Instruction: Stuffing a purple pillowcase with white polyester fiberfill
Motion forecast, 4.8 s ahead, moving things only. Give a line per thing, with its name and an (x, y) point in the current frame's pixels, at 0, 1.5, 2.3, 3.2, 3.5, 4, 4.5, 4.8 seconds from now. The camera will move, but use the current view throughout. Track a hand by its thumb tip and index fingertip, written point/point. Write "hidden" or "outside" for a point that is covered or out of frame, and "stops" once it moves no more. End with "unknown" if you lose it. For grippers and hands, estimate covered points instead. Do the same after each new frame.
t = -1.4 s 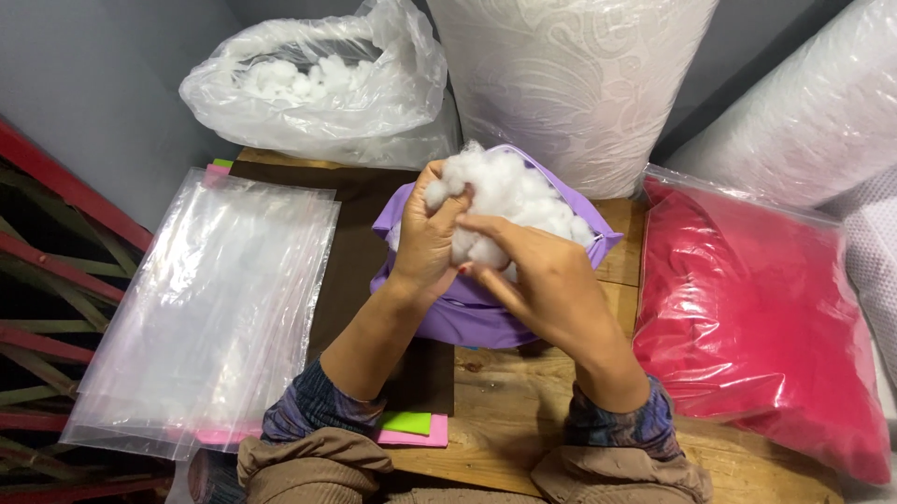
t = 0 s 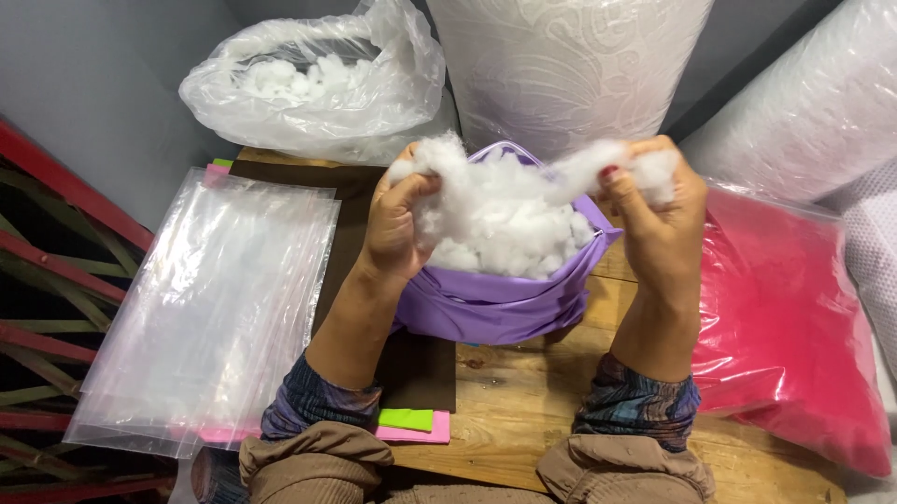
handful of white fiberfill: (469, 182) (497, 197) (447, 176) (452, 179) (464, 194) (448, 180) (469, 182) (482, 198)
left hand: (442, 186)/(440, 162) (526, 227)/(502, 164) (474, 183)/(467, 162) (462, 169)/(452, 157) (454, 174)/(449, 160) (445, 175)/(435, 152) (445, 180)/(433, 153) (462, 188)/(455, 161)
right hand: (602, 167)/(609, 165) (511, 209)/(515, 187) (619, 196)/(610, 200) (563, 227)/(568, 199) (491, 258)/(482, 213) (539, 243)/(552, 228) (554, 210)/(570, 197) (509, 230)/(516, 182)

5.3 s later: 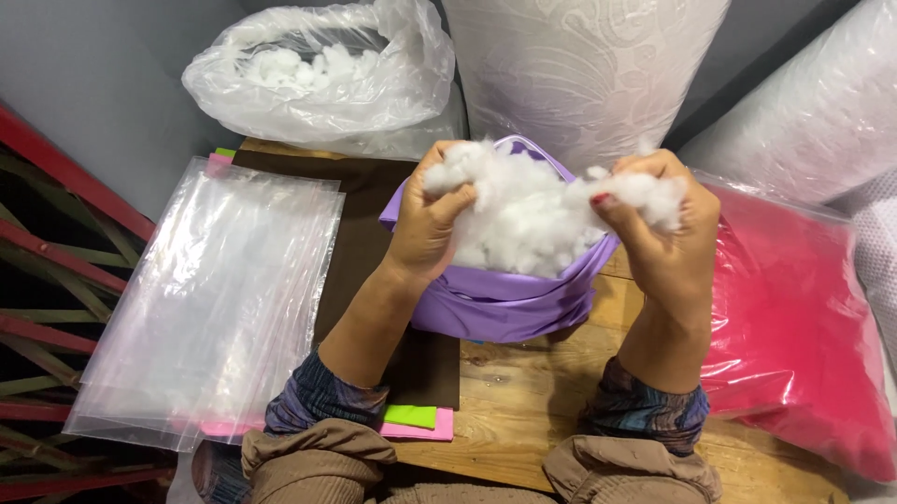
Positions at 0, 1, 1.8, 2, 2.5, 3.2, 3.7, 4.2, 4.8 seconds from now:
handful of white fiberfill: (512, 185) (504, 204) (517, 211) (527, 201) (605, 188) (586, 201) (525, 218) (604, 198) (498, 216)
left hand: (480, 189)/(475, 157) (506, 199)/(493, 173) (510, 227)/(516, 184) (501, 218)/(506, 177) (474, 191)/(472, 167) (491, 179)/(494, 189) (511, 200)/(509, 205) (479, 176)/(482, 168) (477, 229)/(492, 198)
right hand: (585, 196)/(604, 188) (527, 239)/(511, 191) (529, 241)/(536, 225) (557, 214)/(566, 207) (657, 192)/(680, 188) (567, 197)/(579, 190) (528, 229)/(527, 192) (582, 195)/(595, 183) (513, 245)/(509, 211)

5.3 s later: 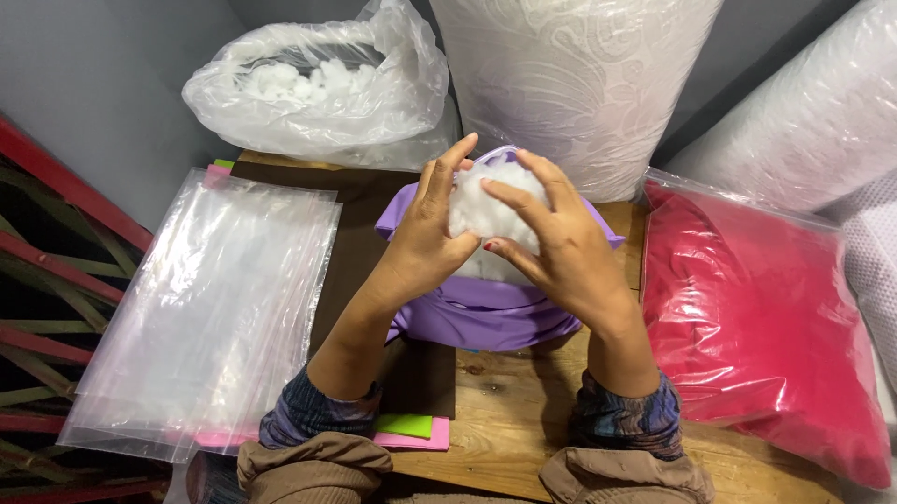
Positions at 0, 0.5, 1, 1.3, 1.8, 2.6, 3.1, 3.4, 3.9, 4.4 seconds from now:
handful of white fiberfill: (493, 204) (491, 196) (496, 196) (502, 193) (487, 193) (472, 191) (490, 195) (502, 198) (496, 202) (526, 185)
left hand: (473, 234)/(476, 141) (462, 207)/(461, 130) (495, 202)/(480, 150) (481, 194)/(476, 184) (483, 186)/(485, 174) (462, 198)/(445, 159) (479, 205)/(472, 186) (507, 241)/(492, 167) (477, 227)/(490, 195) (444, 205)/(456, 190)
right hand: (488, 240)/(489, 185) (535, 190)/(534, 191) (533, 189)/(539, 184) (561, 174)/(565, 171) (490, 203)/(498, 170) (497, 207)/(494, 183) (493, 207)/(500, 162) (517, 184)/(521, 182) (507, 193)/(511, 183) (611, 147)/(604, 156)

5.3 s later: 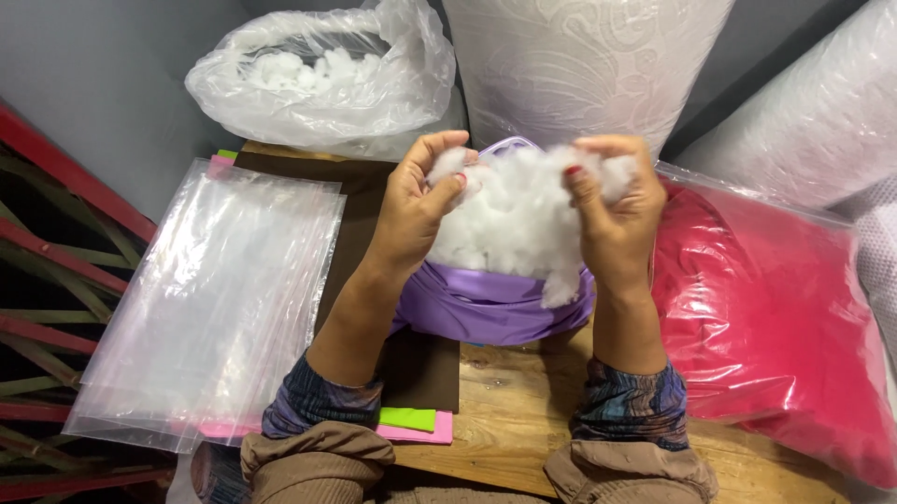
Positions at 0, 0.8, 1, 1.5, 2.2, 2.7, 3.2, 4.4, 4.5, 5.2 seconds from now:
purple pillowcase: (499, 277) (499, 277) (499, 277) (499, 277) (499, 277) (499, 277) (499, 277) (479, 281) (481, 277) (479, 271)
handful of white fiberfill: (523, 182) (510, 189) (504, 197) (522, 182) (512, 215) (535, 216) (497, 207) hidden hidden hidden
left hand: (463, 178)/(465, 138) (477, 179)/(474, 169) (486, 179)/(484, 178) (488, 193)/(490, 154) (484, 232)/(491, 189) (524, 230)/(532, 170) (504, 263)/(497, 243) (395, 211)/(393, 187) (393, 213)/(398, 197) (383, 202)/(390, 195)
right hand: (565, 163)/(578, 139) (504, 205)/(517, 168) (497, 202)/(506, 189) (548, 172)/(557, 165) (527, 235)/(521, 184) (567, 291)/(567, 231) (507, 235)/(500, 210) (455, 388)/(448, 386) (449, 370)/(451, 371) (466, 232)/(472, 216)

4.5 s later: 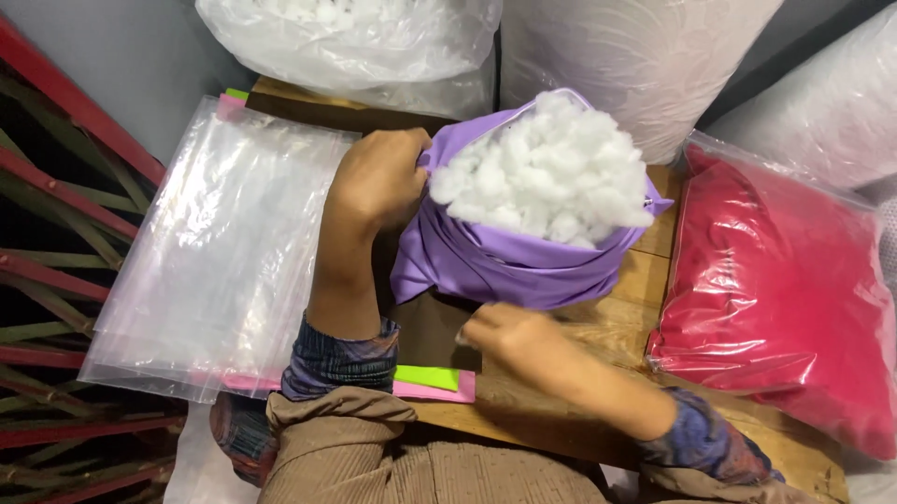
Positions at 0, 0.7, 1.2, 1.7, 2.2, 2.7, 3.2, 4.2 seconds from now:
purple pillowcase: (512, 241) (508, 234) (534, 250) (511, 237) (524, 242) (520, 234) stops
plastic bag of fiberfill: (357, 36) (357, 36) (357, 36) (357, 36) (357, 36) (357, 36) (352, 19) (385, 72)
left hand: (422, 168)/(427, 151) (418, 154)/(424, 147) (564, 185)/(581, 150) (489, 204)/(483, 201) (546, 187)/(550, 151) (542, 207)/(549, 168) outside (382, 56)/(361, 32)
right hand: (474, 332)/(476, 334) (494, 193)/(500, 176) (568, 199)/(567, 163) (558, 208)/(540, 192) (580, 194)/(584, 131) (546, 204)/(547, 152) (450, 70)/outside (429, 98)/(424, 89)

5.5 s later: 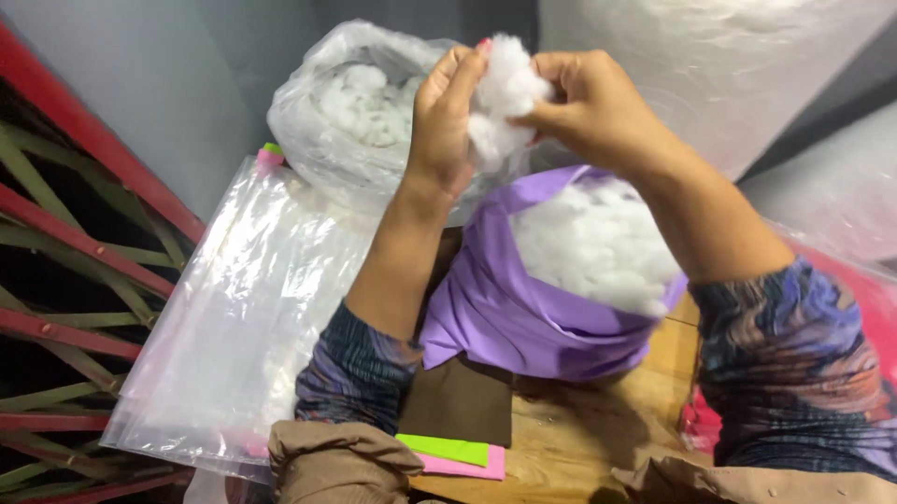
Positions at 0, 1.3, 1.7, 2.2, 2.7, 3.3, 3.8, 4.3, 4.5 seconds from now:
handful of white fiberfill: (502, 98) (567, 200) (562, 197) (575, 208) (570, 192) (582, 197) (589, 204) (611, 217) (592, 217)
left hand: (485, 51)/(472, 83) (599, 184)/(593, 187) (576, 174)/(561, 169) (596, 189)/(576, 183) (577, 173)/(563, 164) (599, 208)/(591, 183) (612, 202)/(599, 184) (574, 232)/(582, 204) (559, 235)/(572, 201)
right hand: (501, 122)/(511, 113) (650, 260)/(658, 209) (748, 233)/(765, 206) (614, 268)/(622, 233) (713, 242)/(725, 237) (697, 245)/(715, 231) (617, 254)/(635, 206) (663, 240)/(679, 223) (629, 239)/(631, 208)

